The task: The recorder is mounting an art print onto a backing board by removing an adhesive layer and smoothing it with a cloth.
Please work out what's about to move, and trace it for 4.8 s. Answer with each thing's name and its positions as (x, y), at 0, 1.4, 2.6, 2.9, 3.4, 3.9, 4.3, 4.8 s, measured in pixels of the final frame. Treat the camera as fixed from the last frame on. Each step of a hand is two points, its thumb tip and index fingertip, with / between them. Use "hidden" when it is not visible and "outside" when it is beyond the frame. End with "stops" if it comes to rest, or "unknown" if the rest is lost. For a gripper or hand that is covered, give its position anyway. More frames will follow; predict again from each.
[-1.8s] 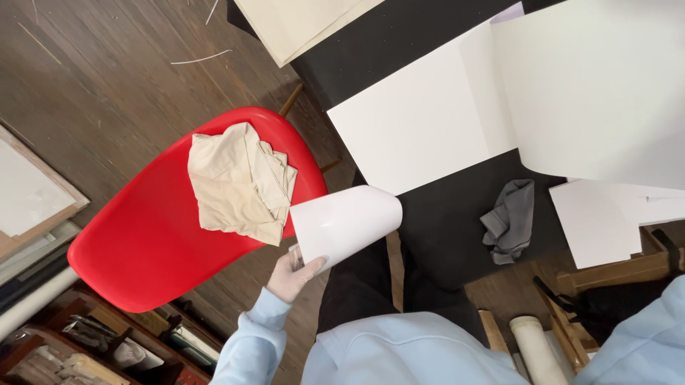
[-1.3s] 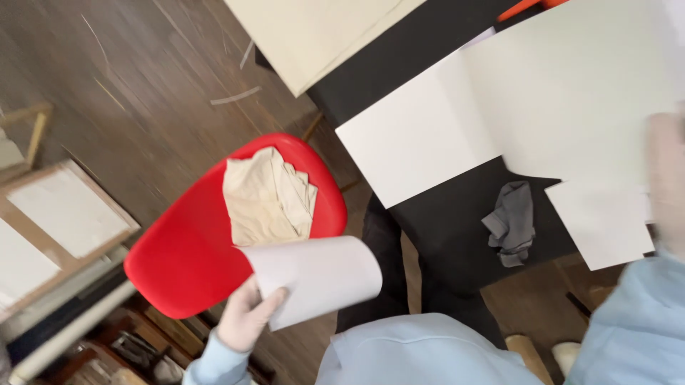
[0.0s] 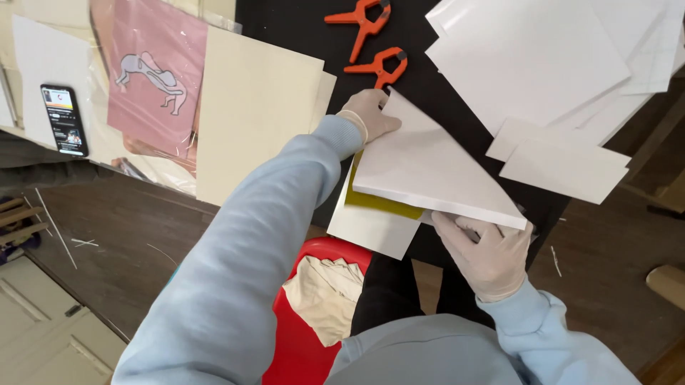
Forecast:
white release paper sheet: (428, 166) (412, 177) (410, 179) (401, 174) (398, 186) (392, 188) (377, 196) (375, 194)
yellow and lilac art print: (383, 201) (372, 239) (358, 232) (348, 231) (332, 237) (331, 241) stops
dark gray cloth: (518, 214) (518, 214) (518, 214) (518, 214) (518, 214) (510, 160) (402, 147) (398, 141)
left hand: (397, 125)/(386, 108) (388, 128)/(386, 110) (400, 242)/(405, 236) (382, 237)/(392, 232) (378, 242)/(381, 233) (374, 252)/(381, 242) (369, 251)/(378, 243) (366, 249)/(376, 243)
right hand: (437, 220)/(438, 214) (449, 255)/(440, 244) (429, 255)/(420, 236) (424, 257)/(416, 242) (459, 229)/(457, 204) (519, 177)/(514, 157) (426, 160)/(403, 144) (413, 149)/(386, 138)

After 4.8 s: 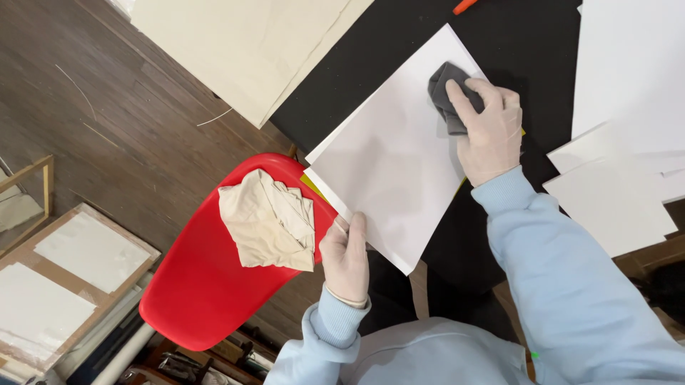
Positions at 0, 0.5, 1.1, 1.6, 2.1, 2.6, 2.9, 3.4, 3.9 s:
white release paper sheet: (398, 155) (396, 153) (404, 151) (403, 147) (404, 144) (395, 151) (392, 153) (382, 156) (383, 152)
yellow and lilac art print: (311, 186) (512, 117) (521, 137) (308, 179) (502, 117) (487, 118) (494, 126) (474, 125) (300, 186)
dark gray cloth: (453, 96) (429, 73) (438, 110) (470, 113) (442, 153) (437, 160) (426, 160) (451, 187) (472, 133)
left hand: (359, 217)/(371, 211) (359, 219)/(368, 209) (358, 215)/(368, 210) (359, 215)/(364, 227) (359, 211)/(367, 203) (358, 210)/(365, 204) (352, 210)/(358, 201) (341, 212)/(345, 195) (339, 214)/(342, 198)
right hand: (467, 119)/(448, 87) (450, 102)/(426, 60) (458, 125)/(438, 102) (480, 128)/(473, 108) (456, 167)/(430, 146) (456, 177)/(428, 155) (445, 175)/(422, 152) (461, 186)/(449, 137) (497, 123)/(482, 91)

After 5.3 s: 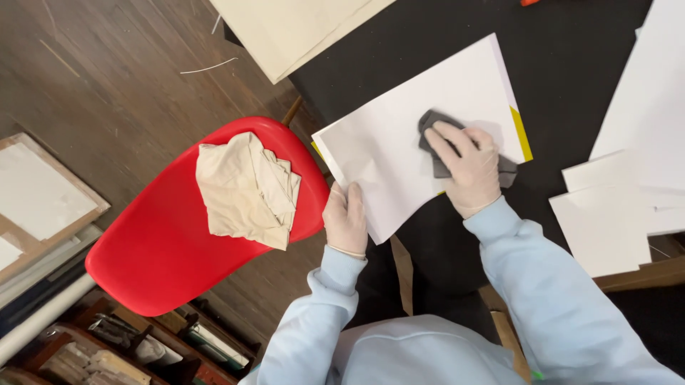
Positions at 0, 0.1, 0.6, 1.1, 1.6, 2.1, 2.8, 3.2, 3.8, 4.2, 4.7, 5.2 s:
white release paper sheet: (412, 134) (409, 139) (415, 136) (419, 139) (434, 136) (434, 134) (447, 124) (433, 134) (437, 126) (431, 134) (438, 122) (439, 121)
yellow and lilac art print: (520, 133) (519, 138) (520, 137) (522, 135) (536, 131) (545, 143) (548, 126) (543, 133) (541, 130) (540, 146) (536, 124) (536, 123)
dark gray cloth: (444, 141) (439, 150) (447, 124) (458, 121) (475, 105) (489, 91) (388, 134) (474, 132) (398, 218) (483, 96) (397, 116) (348, 141)
left hand: (354, 188)/(357, 175) (353, 188)/(357, 176) (355, 186)/(351, 181) (354, 181)/(354, 171) (364, 180)/(365, 172) (363, 179)/(367, 171) (367, 176)/(371, 172) (365, 177)/(371, 175) (362, 177)/(365, 170) (359, 176)/(360, 170) (361, 175)/(358, 175) (361, 174)/(356, 175)
right hand: (452, 161)/(429, 134) (459, 172)/(430, 146) (456, 154)/(430, 119) (460, 141)/(443, 119) (468, 120)/(464, 86) (496, 126)/(494, 80) (398, 156)/(375, 130) (485, 158)/(469, 126) (412, 229)/(393, 220) (481, 118)/(470, 92) (402, 136)/(386, 108) (356, 156)/(334, 138)

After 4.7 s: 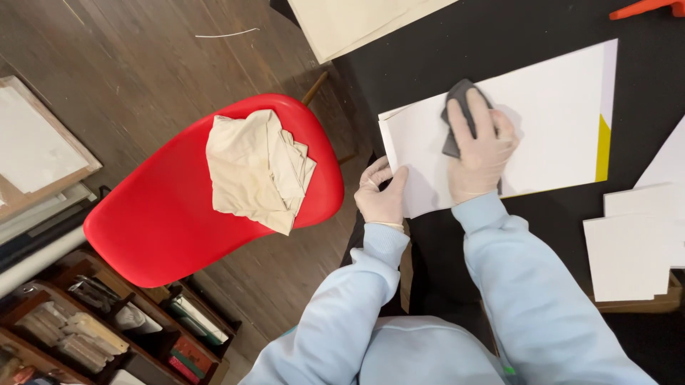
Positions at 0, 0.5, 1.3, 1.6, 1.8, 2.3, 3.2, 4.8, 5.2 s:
white release paper sheet: (498, 128) (496, 127) (503, 130) (514, 131) (512, 132) (524, 161) outside stops
dark gray cloth: (462, 115) (404, 133) (449, 224) (460, 257) (498, 258) (509, 292) (562, 255) outside (595, 311)
large cream paper sheets: (353, 21) (353, 21) (353, 21) (353, 21) (353, 21) (353, 21) (353, 21) (439, 99) (531, 152)
left hand: (404, 171)/(400, 170) (403, 170)/(396, 170) (429, 145)/(444, 128) (440, 142)/(439, 82) (440, 141)/(439, 92) (444, 185)/(456, 166) (548, 36)/outside (307, 37)/(327, 8) (469, 96)/(484, 81)
right hand: (461, 137)/(453, 105) (408, 150)/(390, 128) (404, 236)/(390, 225) (457, 271)/(450, 256) (502, 272)/(502, 255) (517, 297)/(516, 284) (578, 262)/(573, 225) outside (610, 319)/(611, 302)

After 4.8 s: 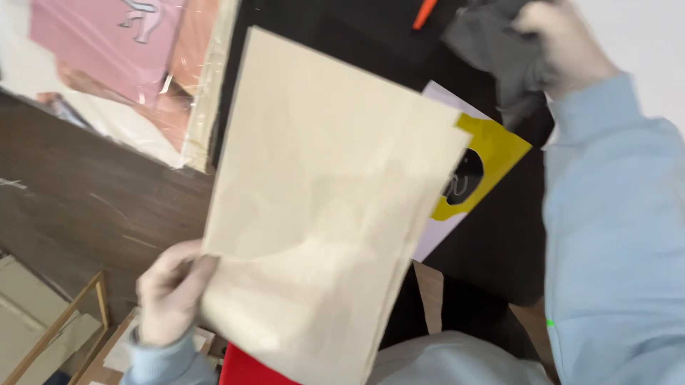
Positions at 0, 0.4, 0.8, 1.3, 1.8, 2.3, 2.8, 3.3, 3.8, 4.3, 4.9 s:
dark gray cloth: (501, 51) (663, 229) (494, 212) (431, 193) (489, 96) (430, 115) (403, 145) (403, 118) (423, 95) (376, 117) (348, 205)
large cream paper sheets: (326, 203) (445, 159) (434, 138) (424, 127) stops
left hand: (211, 263)/(210, 244) (347, 183)/(351, 164) (378, 189)/(366, 154) (404, 194)/(386, 154) (421, 204)/(388, 158) (421, 203)/(383, 157) (419, 203)/(382, 160) (418, 204)/(381, 159) (404, 180)/(377, 141) (442, 121)/(439, 74) (447, 120)/(436, 69)
right hand: (533, 22)/(519, 4) outside/(671, 208) (511, 215)/(498, 184) (428, 201)/(411, 184) (494, 125)/(479, 91) (433, 135)/(414, 113) (389, 155)/(368, 141) (399, 126)/(377, 114) (438, 118)/(412, 96) (390, 147)/(373, 117) (341, 232)/(323, 209)

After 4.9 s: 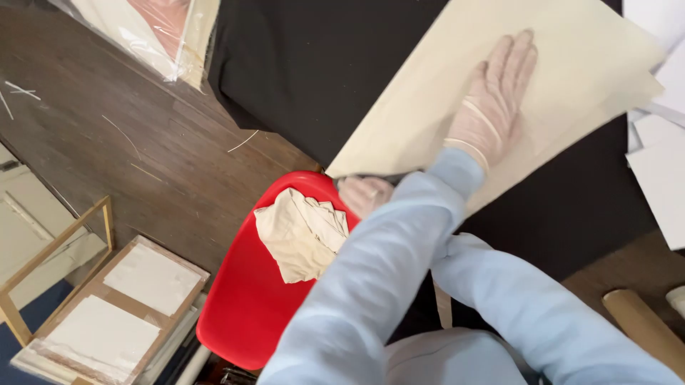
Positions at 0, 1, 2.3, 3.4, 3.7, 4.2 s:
dark gray cloth: (375, 180) (443, 184) (470, 209) (565, 36) (507, 137) (496, 130)
left hand: (519, 108)/(525, 42) (523, 121)/(536, 53) (434, 181)/(433, 131) (451, 183)/(428, 128) (452, 183)/(429, 128) (455, 179)/(431, 122)
right hand: (361, 207)/(346, 179) (404, 214)/(400, 201) (456, 225)/(447, 214) (539, 85)/(533, 54) (460, 139)/(449, 120) (462, 139)/(443, 119)

